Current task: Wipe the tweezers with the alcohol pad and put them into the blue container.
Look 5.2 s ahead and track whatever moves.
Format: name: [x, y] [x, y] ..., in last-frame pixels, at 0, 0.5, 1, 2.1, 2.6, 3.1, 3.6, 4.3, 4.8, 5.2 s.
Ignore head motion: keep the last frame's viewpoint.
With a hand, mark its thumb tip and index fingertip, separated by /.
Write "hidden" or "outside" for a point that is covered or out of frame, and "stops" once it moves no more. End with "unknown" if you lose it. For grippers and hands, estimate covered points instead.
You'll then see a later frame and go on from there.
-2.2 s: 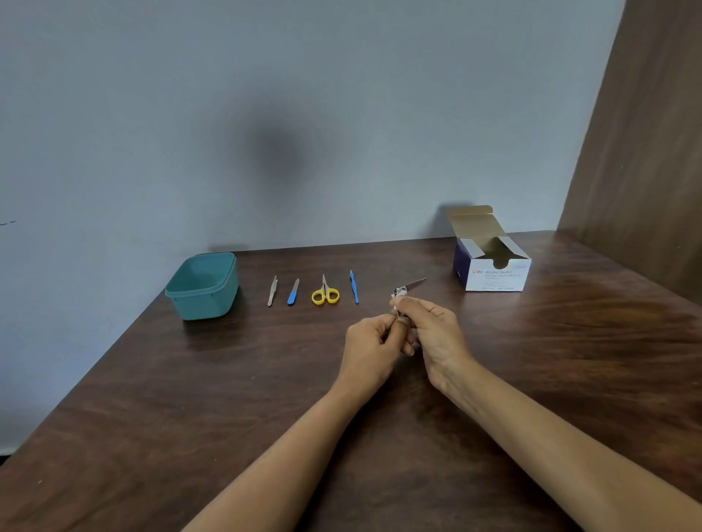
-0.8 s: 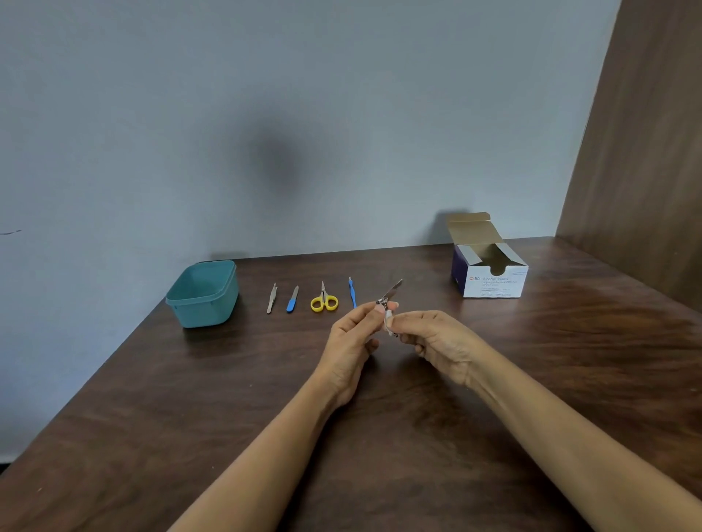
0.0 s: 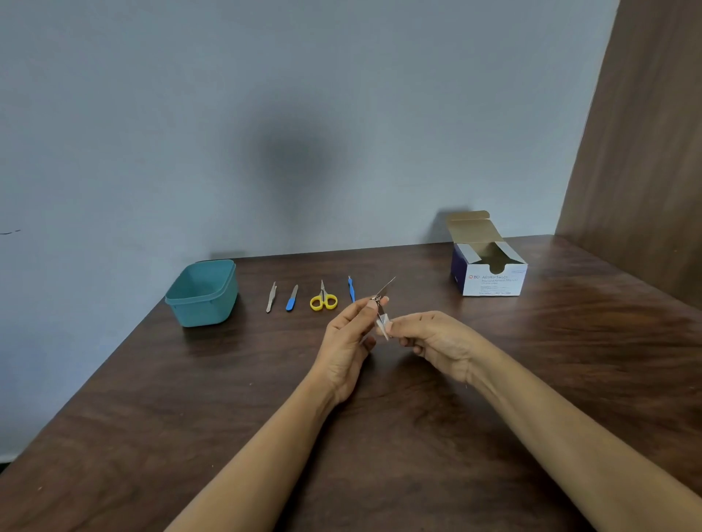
silver nail clipper: [380, 308] [381, 306] [379, 305] [388, 312] [402, 319] [382, 304] [379, 308] [370, 306] [371, 308] [377, 313]
small white alcohol pad: [383, 326] [389, 324] [399, 303] [414, 297] [420, 317] [401, 318] [388, 325] [393, 321] [383, 320] [379, 326]
left hand: [380, 306]/[390, 302] [382, 307]/[390, 302] [380, 303]/[390, 301] [390, 309]/[399, 315] [391, 325]/[391, 321] [375, 304]/[378, 301] [374, 303]/[383, 301] [367, 300]/[379, 298] [367, 298]/[380, 299] [377, 306]/[389, 307]
right hand: [383, 332]/[376, 334] [387, 330]/[383, 331] [395, 303]/[396, 309] [411, 295]/[408, 310] [411, 314]/[417, 325] [396, 316]/[391, 317] [385, 319]/[382, 326] [390, 317]/[391, 324] [382, 317]/[380, 323] [375, 323]/[375, 330]

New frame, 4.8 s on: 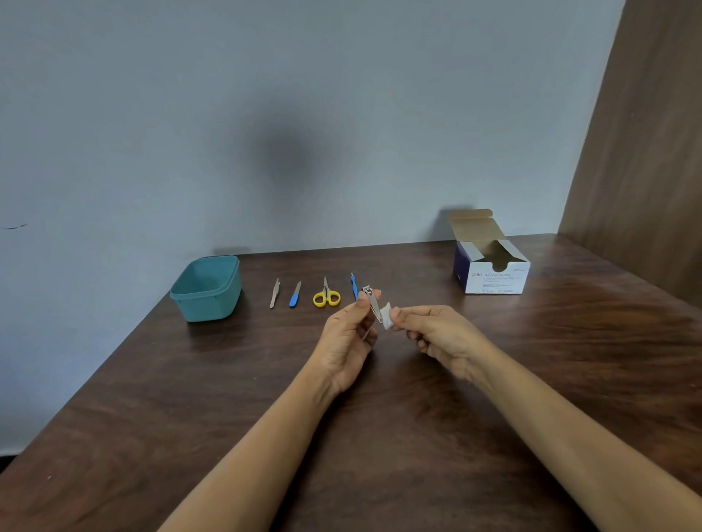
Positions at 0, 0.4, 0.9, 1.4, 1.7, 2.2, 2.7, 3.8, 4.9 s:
silver nail clipper: [374, 304] [380, 310] [386, 309] [382, 308] [387, 303] [406, 294] [402, 294] [404, 300] [406, 301]
small white alcohol pad: [386, 316] [383, 322] [388, 314] [381, 325] [390, 305] [403, 296] [400, 296] [407, 296] [411, 284]
left hand: [370, 294]/[383, 296] [380, 303]/[392, 303] [387, 305]/[397, 302] [382, 304]/[394, 302] [385, 301]/[399, 302] [399, 315]/[409, 319] [398, 311]/[411, 313] [405, 318]/[405, 325] [405, 321]/[409, 328]
right hand: [386, 313]/[383, 319] [379, 319]/[378, 326] [384, 311]/[380, 318] [377, 321]/[375, 329] [385, 306]/[380, 317] [398, 302]/[391, 297] [395, 300]/[386, 296] [401, 299]/[391, 298] [404, 289]/[393, 290]

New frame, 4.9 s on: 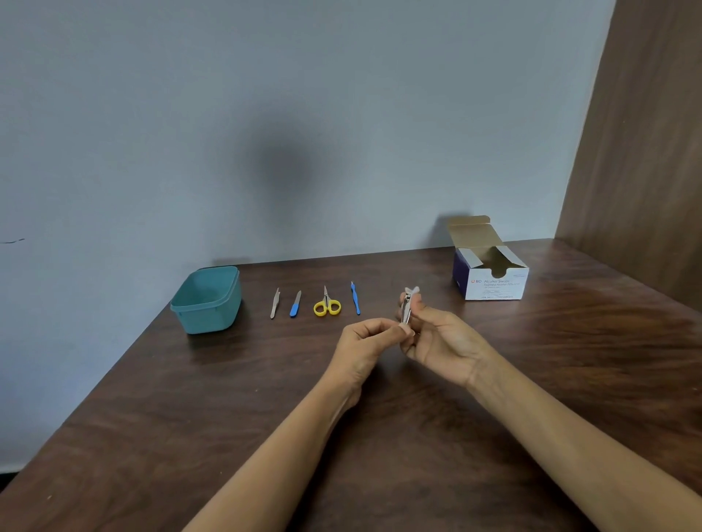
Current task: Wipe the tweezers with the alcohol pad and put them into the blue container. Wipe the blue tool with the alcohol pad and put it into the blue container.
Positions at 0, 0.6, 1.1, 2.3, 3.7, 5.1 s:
small white alcohol pad: [411, 293] [421, 290] [427, 294] [314, 295] [335, 279] [393, 288]
long blue tool with metal tip: [355, 297] [355, 297] [355, 297] [355, 297] hidden [373, 283]
left hand: [406, 329]/[411, 337] [417, 339]/[419, 341] [404, 328]/[406, 330] [216, 290]/[216, 298] [285, 246]/[278, 251] [353, 300]/[356, 306]
right hand: [405, 297]/[394, 299] [417, 288]/[405, 291] [425, 291]/[417, 291] [311, 295]/[307, 296] [335, 278]/[332, 275] [390, 289]/[389, 289]

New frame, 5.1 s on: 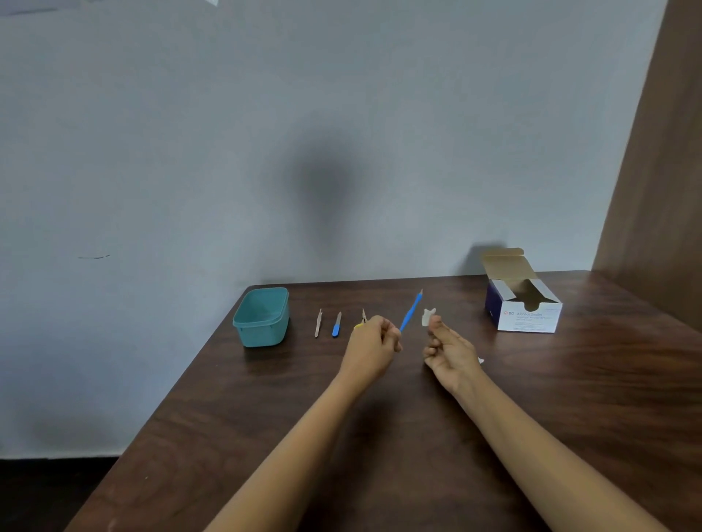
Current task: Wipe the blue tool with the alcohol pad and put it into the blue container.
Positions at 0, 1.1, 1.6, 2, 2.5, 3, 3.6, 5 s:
small white alcohol pad: [429, 317] [428, 335] [430, 338] [425, 337] [429, 338] stops
long blue tool with metal tip: [410, 312] [416, 360] [417, 361] [413, 360] [421, 364] stops
left hand: [393, 327]/[396, 333] [400, 386]/[408, 389] [400, 386]/[405, 389] [397, 382]/[403, 386] [406, 388]/[413, 394] [406, 387]/[411, 390] [407, 387]/[410, 388] [403, 383]/[407, 384]
right hand: [426, 318]/[426, 318] [427, 340]/[422, 337] [423, 341]/[418, 337] [426, 340]/[421, 338] [429, 339]/[420, 347] [431, 342]/[419, 347] [431, 336]/[422, 352] [433, 337]/[422, 343]

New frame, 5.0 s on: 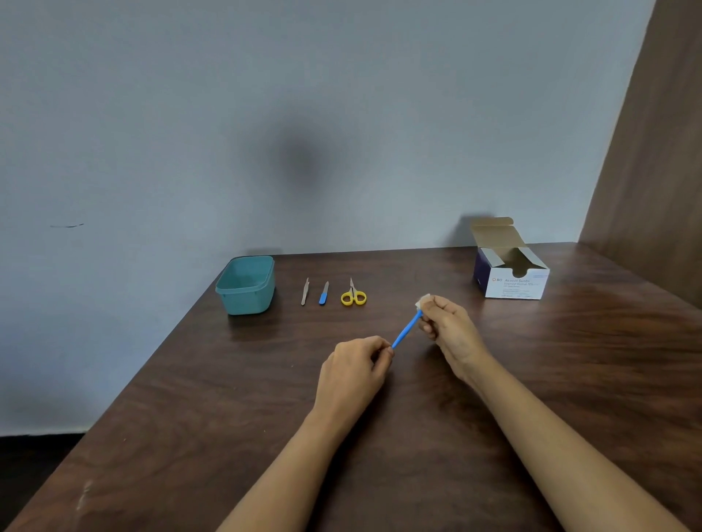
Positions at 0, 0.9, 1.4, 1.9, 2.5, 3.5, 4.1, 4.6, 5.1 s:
small white alcohol pad: [422, 302] [427, 294] [407, 299] [416, 302] [411, 301] [408, 302] [408, 306] [408, 311] [399, 312]
long blue tool with metal tip: [409, 326] [403, 311] [399, 312] [410, 320] [406, 320] [405, 322] [403, 323] [408, 321] [399, 327]
left hand: [390, 344]/[394, 345] [386, 336]/[387, 343] [386, 335]/[386, 341] [404, 346]/[400, 349] [399, 345]/[405, 354] [402, 348]/[401, 353] [398, 348]/[398, 358] [401, 346]/[402, 351] [394, 351]/[389, 361]
right hand: [421, 300]/[409, 306] [426, 299]/[424, 297] [408, 304]/[402, 299] [418, 299]/[405, 304] [410, 298]/[398, 303] [404, 302]/[402, 299] [401, 307]/[397, 303] [408, 303]/[403, 306] [394, 313]/[388, 315]

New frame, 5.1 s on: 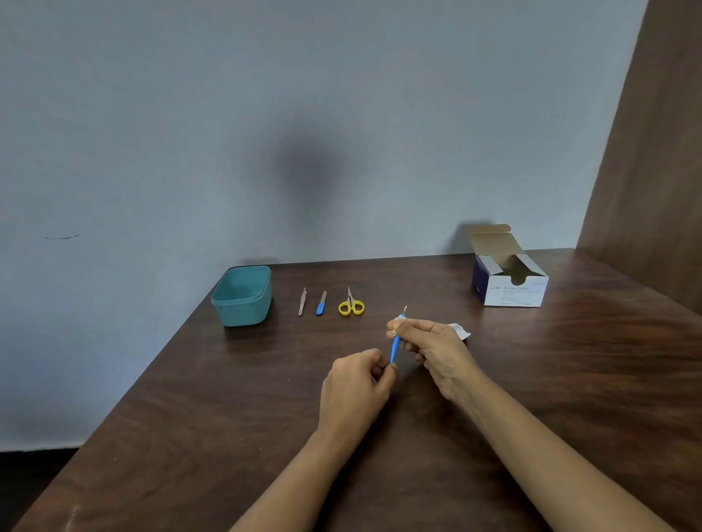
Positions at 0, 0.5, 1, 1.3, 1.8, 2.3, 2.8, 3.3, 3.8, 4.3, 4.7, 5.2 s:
small white alcohol pad: [397, 322] [392, 326] [400, 326] [398, 321] [388, 338] [408, 318] [393, 319] [408, 319] [416, 318] [382, 333] [412, 317] [396, 323]
long blue tool with metal tip: [397, 338] [393, 335] [404, 332] [399, 334] [398, 320] [406, 330] [394, 330] [407, 333] [411, 333] [386, 319] [410, 331] [396, 335]
left hand: [393, 362]/[388, 373] [392, 360]/[388, 369] [397, 358]/[395, 366] [394, 360]/[392, 369] [390, 350]/[392, 360] [398, 356]/[398, 363] [393, 357]/[389, 373] [398, 356]/[399, 365] [401, 355]/[401, 364] [384, 349]/[385, 363] [399, 358]/[393, 368] [389, 360]/[383, 370]
right hand: [392, 323]/[386, 325] [388, 326]/[385, 328] [402, 319]/[397, 318] [396, 319]/[391, 321] [386, 327]/[381, 328] [407, 311]/[402, 313] [390, 318]/[385, 318] [407, 315]/[403, 314] [415, 310]/[409, 314] [378, 334]/[374, 332] [408, 312]/[406, 311] [393, 322]/[389, 320]

